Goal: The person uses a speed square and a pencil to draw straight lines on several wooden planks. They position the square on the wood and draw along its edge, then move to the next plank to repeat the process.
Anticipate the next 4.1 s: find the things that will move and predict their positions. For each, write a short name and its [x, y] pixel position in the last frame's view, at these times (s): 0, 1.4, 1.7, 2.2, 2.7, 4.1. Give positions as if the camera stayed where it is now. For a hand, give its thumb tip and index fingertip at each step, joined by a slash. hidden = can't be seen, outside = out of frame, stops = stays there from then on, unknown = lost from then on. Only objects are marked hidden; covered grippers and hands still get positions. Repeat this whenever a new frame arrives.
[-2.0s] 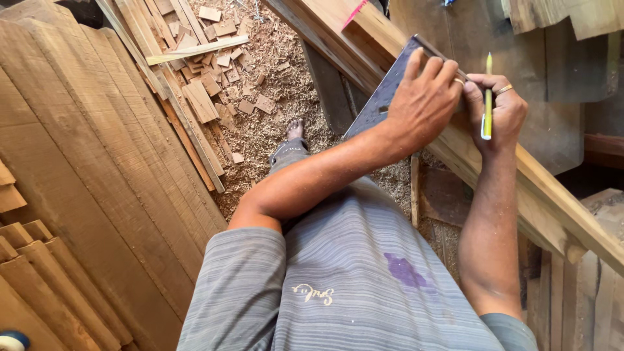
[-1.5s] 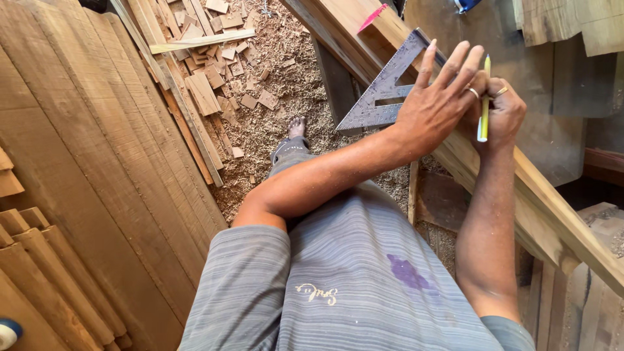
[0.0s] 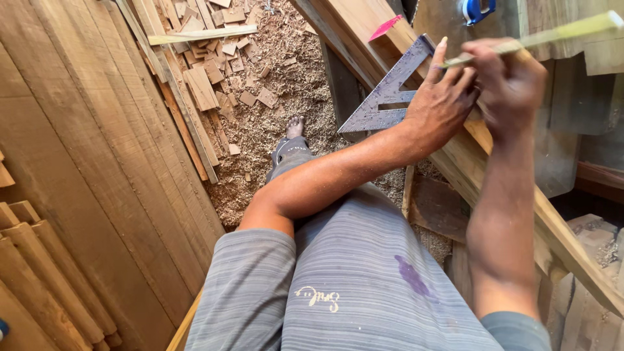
metal speed square: [392, 93] [373, 105] [388, 105] [386, 92] [422, 70] [259, 159]
yellow pencil with white cap: [531, 41] [421, 52] [512, 50] [532, 182] [523, 192] [467, 88]
long pale wooden plank: [536, 200] [536, 200] [536, 200] [538, 195] [502, 180] [469, 119]
left hand: [459, 100]/[466, 78] [453, 105]/[465, 83] [449, 116]/[469, 90] [450, 124]/[465, 93] [466, 58]/outside [197, 90]/[229, 95]
right hand: [484, 50]/[474, 50] [404, 61]/[409, 50] [473, 52]/[479, 41] [510, 172]/[529, 161] [494, 189]/[515, 183] [442, 86]/[469, 77]

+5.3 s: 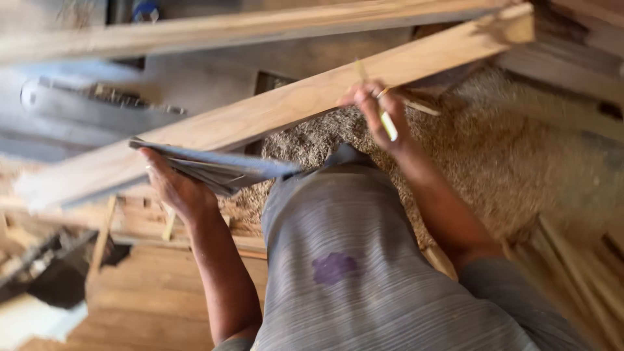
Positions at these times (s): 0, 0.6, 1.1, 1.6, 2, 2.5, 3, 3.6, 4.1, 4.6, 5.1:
metal speed square: [215, 168] [327, 127] [536, 50] [584, 22] [567, 27] outside [554, 41] outside [329, 4] [254, 129] [166, 261]
yellow pencil with white cap: [377, 102] [407, 139] [559, 137] [576, 115] [578, 96] [618, 114] hidden hidden [428, 25] [308, 73] [236, 135]
long wooden plank with dark swirling grain: [283, 105] [283, 105] [326, 88] outside outside [244, 78] [293, 92] [275, 105] [274, 103] [247, 138] [247, 138]
left hand: [143, 159]/[168, 150] [272, 83]/[278, 88] [320, 112]/[308, 66] outside outside [171, 113]/[176, 93] [252, 110]/[266, 106] [267, 108]/[292, 107] [277, 110]/[304, 113] [231, 163]/[236, 149] [159, 273]/[162, 265]
right hand: [358, 91]/[348, 94] [375, 132]/[371, 127] [549, 97]/[551, 94] [574, 74]/[566, 70] [588, 54]/[575, 53] outside [580, 28]/[570, 15] outside [369, 17]/outside [289, 95]/[290, 86] [216, 144]/[211, 141]

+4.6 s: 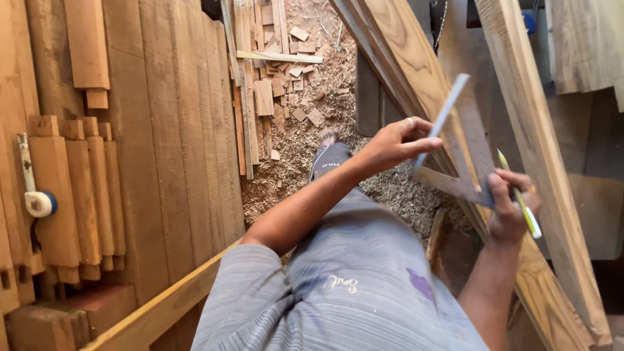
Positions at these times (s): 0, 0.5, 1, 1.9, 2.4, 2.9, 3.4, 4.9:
metal speed square: [456, 151] [301, 75] [274, 134] [278, 144] [265, 103] [404, 85] [450, 95] [452, 84]
yellow pencil with white cap: [519, 195] [452, 136] [435, 113] [445, 110] [469, 114] [480, 138] [483, 140] [484, 134]
left hand: [435, 140]/[435, 136] [290, 70]/[292, 68] [274, 128]/[272, 122] [269, 130]/[269, 127] [249, 111]/[245, 116] [376, 99]/[372, 110] [427, 112]/[425, 126] [425, 108]/[416, 119]
right hand: [492, 179]/[497, 177] [439, 116]/[437, 108] [427, 91]/[423, 92] [438, 87]/[432, 92] [457, 96]/[461, 97] [478, 118]/[473, 122] [464, 124]/[473, 121] [461, 121]/[471, 119]

